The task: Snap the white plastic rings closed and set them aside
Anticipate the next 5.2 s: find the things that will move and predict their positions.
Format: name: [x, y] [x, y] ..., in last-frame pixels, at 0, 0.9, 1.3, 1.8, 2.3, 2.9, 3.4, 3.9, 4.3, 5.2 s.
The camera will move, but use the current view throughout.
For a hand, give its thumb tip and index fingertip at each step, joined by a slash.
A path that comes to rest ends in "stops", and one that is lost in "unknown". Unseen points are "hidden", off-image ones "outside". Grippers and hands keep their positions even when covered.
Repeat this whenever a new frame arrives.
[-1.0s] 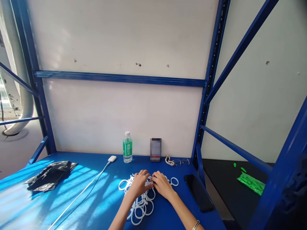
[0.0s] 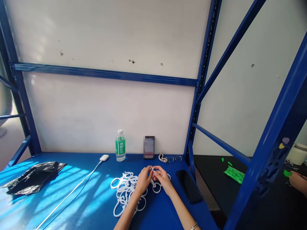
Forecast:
white plastic ring: [153, 171] [156, 192] [155, 196] [155, 200] [161, 211] [160, 208] [160, 207] [160, 208] [160, 212] [157, 217]
left hand: [153, 169]/[154, 168] [146, 199]/[145, 190] [146, 200]/[145, 199] [142, 195]/[139, 186] [165, 214]/[163, 211] [163, 215]/[160, 215] [162, 216]/[160, 216] [162, 216]/[160, 217] [162, 216]/[159, 207] [156, 213]/[158, 224]
right hand: [154, 171]/[152, 169] [157, 198]/[157, 189] [157, 198]/[154, 189] [159, 198]/[159, 192] [163, 205]/[163, 199] unknown

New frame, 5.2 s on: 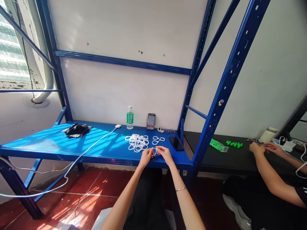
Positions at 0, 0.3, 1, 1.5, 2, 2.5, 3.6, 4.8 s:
left hand: [154, 147]/[155, 155] [153, 147]/[155, 149] [158, 152]/[156, 147] [157, 152]/[156, 146] [157, 154]/[157, 148] [158, 155]/[157, 149] [159, 155]/[157, 151] [155, 149]/[155, 152]

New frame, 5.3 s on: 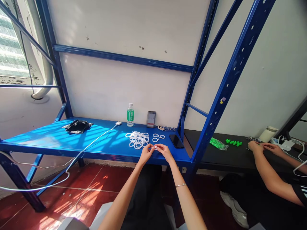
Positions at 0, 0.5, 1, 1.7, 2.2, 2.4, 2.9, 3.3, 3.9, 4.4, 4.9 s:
right hand: [157, 147]/[154, 146] [156, 147]/[155, 146] [156, 148]/[154, 146] [156, 148]/[155, 142] [153, 150]/[154, 144] [153, 150]/[155, 145] [155, 150]/[155, 146] [157, 145]/[156, 147] [157, 145]/[157, 149] [156, 148]/[158, 152] [156, 149]/[158, 153]

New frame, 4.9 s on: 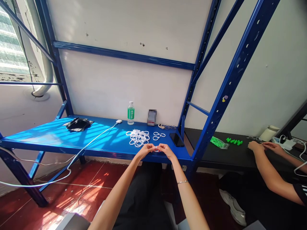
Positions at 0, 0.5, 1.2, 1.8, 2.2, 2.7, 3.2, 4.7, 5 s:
left hand: [157, 147]/[156, 151] [156, 147]/[156, 151] [156, 146]/[154, 148] [159, 149]/[157, 144] [159, 150]/[158, 144] [159, 150]/[157, 145] [159, 150]/[157, 145] [159, 149]/[157, 144] [159, 149]/[156, 141]
right hand: [157, 147]/[159, 151] [157, 147]/[159, 151] [157, 146]/[155, 145] [157, 146]/[157, 146] [156, 148]/[156, 146] [156, 147]/[155, 147] [157, 147]/[156, 148] [157, 146]/[157, 146] [158, 145]/[158, 145]

